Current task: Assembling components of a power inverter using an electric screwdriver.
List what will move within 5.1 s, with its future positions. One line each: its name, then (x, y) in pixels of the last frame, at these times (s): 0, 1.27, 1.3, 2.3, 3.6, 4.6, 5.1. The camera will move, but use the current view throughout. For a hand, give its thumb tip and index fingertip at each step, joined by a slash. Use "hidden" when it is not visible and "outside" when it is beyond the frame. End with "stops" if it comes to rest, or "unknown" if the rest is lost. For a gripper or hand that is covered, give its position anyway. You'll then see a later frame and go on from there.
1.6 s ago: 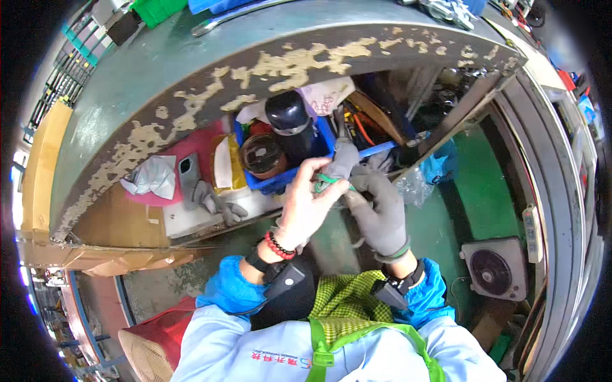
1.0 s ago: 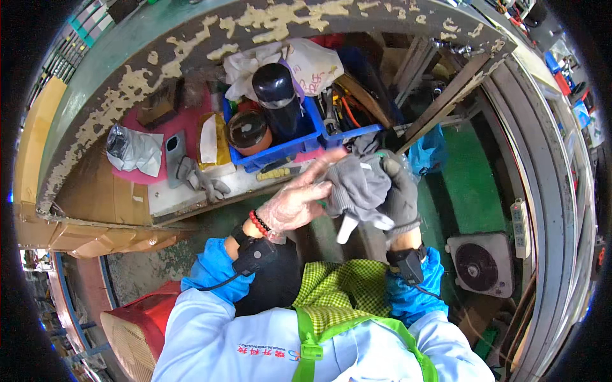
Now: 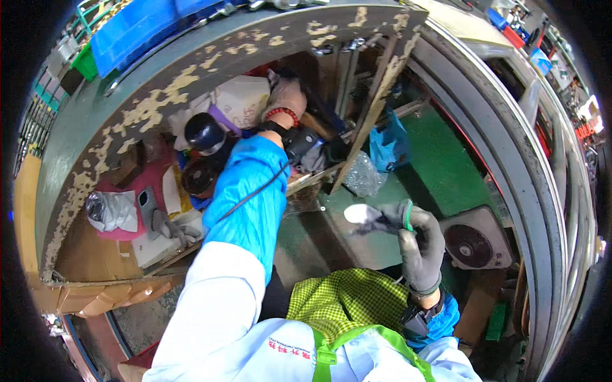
gray glove with green cuff and white fingertips: (382, 216) hidden hidden (338, 207) (328, 200) hidden hidden
left hand: (302, 89)/(298, 84) (305, 227)/(302, 226) (304, 233)/(299, 232) (333, 207)/(328, 202) (346, 193)/(352, 192) (290, 164)/(334, 150) (311, 221)/(324, 191)
right hand: (404, 231)/(403, 219) (333, 212)/(332, 210) (333, 213)/(332, 211) (335, 208)/(338, 202) (326, 228)/(335, 226) (324, 235)/(320, 233) (294, 292)/(287, 283)

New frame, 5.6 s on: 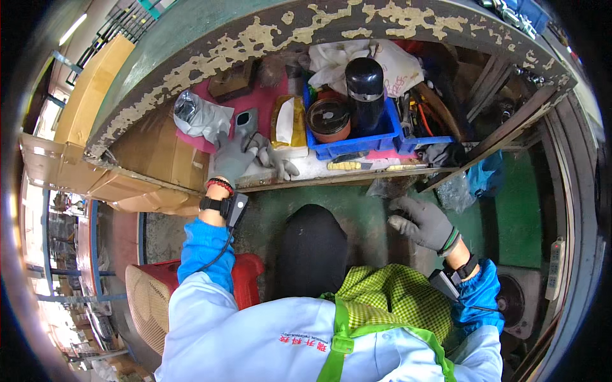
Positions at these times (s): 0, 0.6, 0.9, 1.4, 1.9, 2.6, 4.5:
soiled gray glove with dark fingertips: (268, 156) (431, 190) (437, 207) (439, 204) (429, 191) (434, 194) (430, 199)
left hand: (253, 143)/(243, 130) (409, 195)/(411, 196) (433, 205)/(439, 202) (429, 206)/(428, 203) (419, 220)/(419, 217) (427, 207)/(427, 205) (441, 202)/(440, 203)
right hand: (393, 223)/(395, 206) (396, 212)/(415, 196) (443, 209)/(448, 202) (442, 205)/(446, 198) (440, 189)/(448, 186) (442, 206)/(450, 202) (424, 226)/(431, 218)

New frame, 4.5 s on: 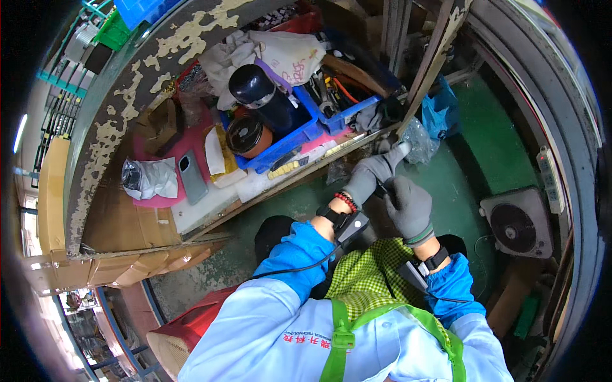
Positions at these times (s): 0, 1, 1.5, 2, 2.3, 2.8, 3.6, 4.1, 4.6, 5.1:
soiled gray glove with dark fingertips: (385, 164) (398, 170) (402, 160) hidden hidden hidden hidden hidden hidden hidden
left hand: (397, 163)/(398, 164) (416, 141)/(442, 152) (409, 120)/(439, 122) (396, 107)/(413, 92) (422, 114)/(436, 99) (432, 152)/(439, 153) (409, 160)/(408, 146) (390, 164)/(409, 171) (390, 211)/(390, 203) (410, 179)/(421, 171)
right hand: (384, 196)/(388, 185) (419, 155)/(414, 149) (434, 144)/(431, 138) (388, 189)/(395, 178) (400, 201)/(394, 204) (385, 224)/(395, 219) (402, 200)/(395, 183) (395, 192)/(390, 189) (378, 203)/(379, 204) (386, 206)/(382, 191)

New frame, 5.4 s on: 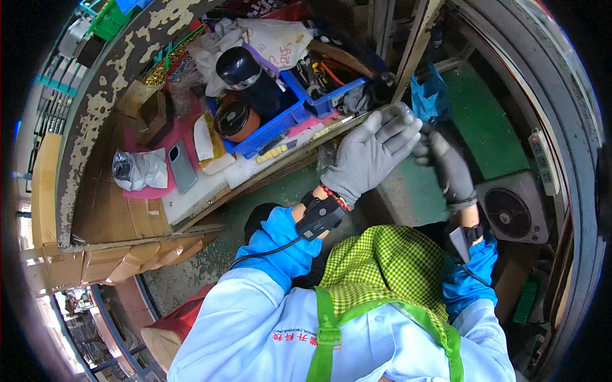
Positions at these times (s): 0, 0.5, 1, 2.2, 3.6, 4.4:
left hand: (372, 114)/(399, 109) (349, 107)/(392, 98) (404, 128)/(463, 134) unknown
right hand: (426, 133)/(414, 128) (379, 162)/(376, 148) (431, 141)/(407, 155) outside (558, 76)/(552, 49) outside

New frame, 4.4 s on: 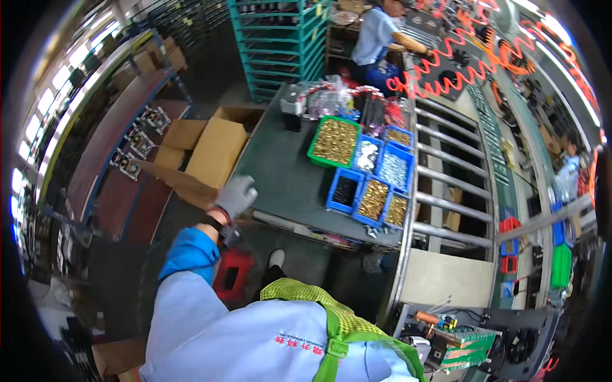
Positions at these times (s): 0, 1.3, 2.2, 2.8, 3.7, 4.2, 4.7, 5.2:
large open cardboard box: (196, 160) (186, 164) (191, 158) (192, 167) (186, 167) stops
left hand: (253, 190)/(251, 181) (198, 176)/(196, 178) (220, 186)/(231, 174) (188, 192)/(189, 193) (175, 167)/(171, 168) (174, 173)/(168, 172) (187, 160)/(182, 161) (182, 157)/(182, 153)
right hand: (391, 324)/(403, 320) (294, 114)/(286, 101) (255, 91)/(247, 80) (201, 158)/(196, 140) (196, 140)/(203, 137) (186, 151)/(178, 147) (180, 150)/(177, 144) (182, 147)/(181, 145)

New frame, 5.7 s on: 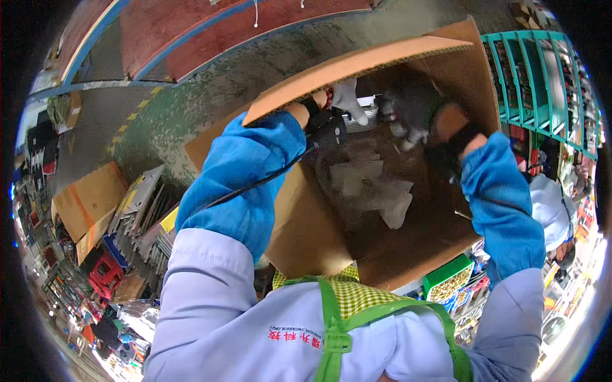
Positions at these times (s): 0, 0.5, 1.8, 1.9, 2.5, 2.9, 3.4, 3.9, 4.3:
large open cardboard box: (363, 167) (363, 167) (363, 167) (363, 167) (363, 167) (363, 167) (363, 167) (375, 182) (347, 182)
metal transformer with mounting brackets: (356, 110) (360, 113) (473, 308) (467, 316) (425, 258) (445, 268) (445, 268) hidden hidden
metal transformer with mounting brackets: (394, 113) (401, 126) (429, 304) (438, 296) (455, 263) (458, 259) (454, 267) hidden hidden
metal transformer with mounting brackets: hidden hidden (451, 325) (451, 325) (451, 325) (451, 325) (319, 113) (325, 140) (322, 121)
left hand: (365, 125)/(350, 80) (365, 126)/(358, 87) (468, 341)/(504, 298) (459, 339)/(487, 307) (424, 258)/(429, 261) (435, 297)/(448, 296) (318, 100)/(302, 78) (314, 119)/(300, 95) (315, 123)/(304, 92)
right hand: (398, 129)/(388, 107) (406, 128)/(393, 116) (428, 307)/(439, 303) (437, 298)/(444, 295) (455, 261)/(459, 261) (449, 257)/(469, 263) (466, 264)/(487, 272) (335, 127)/(331, 113) (337, 117)/(331, 102)

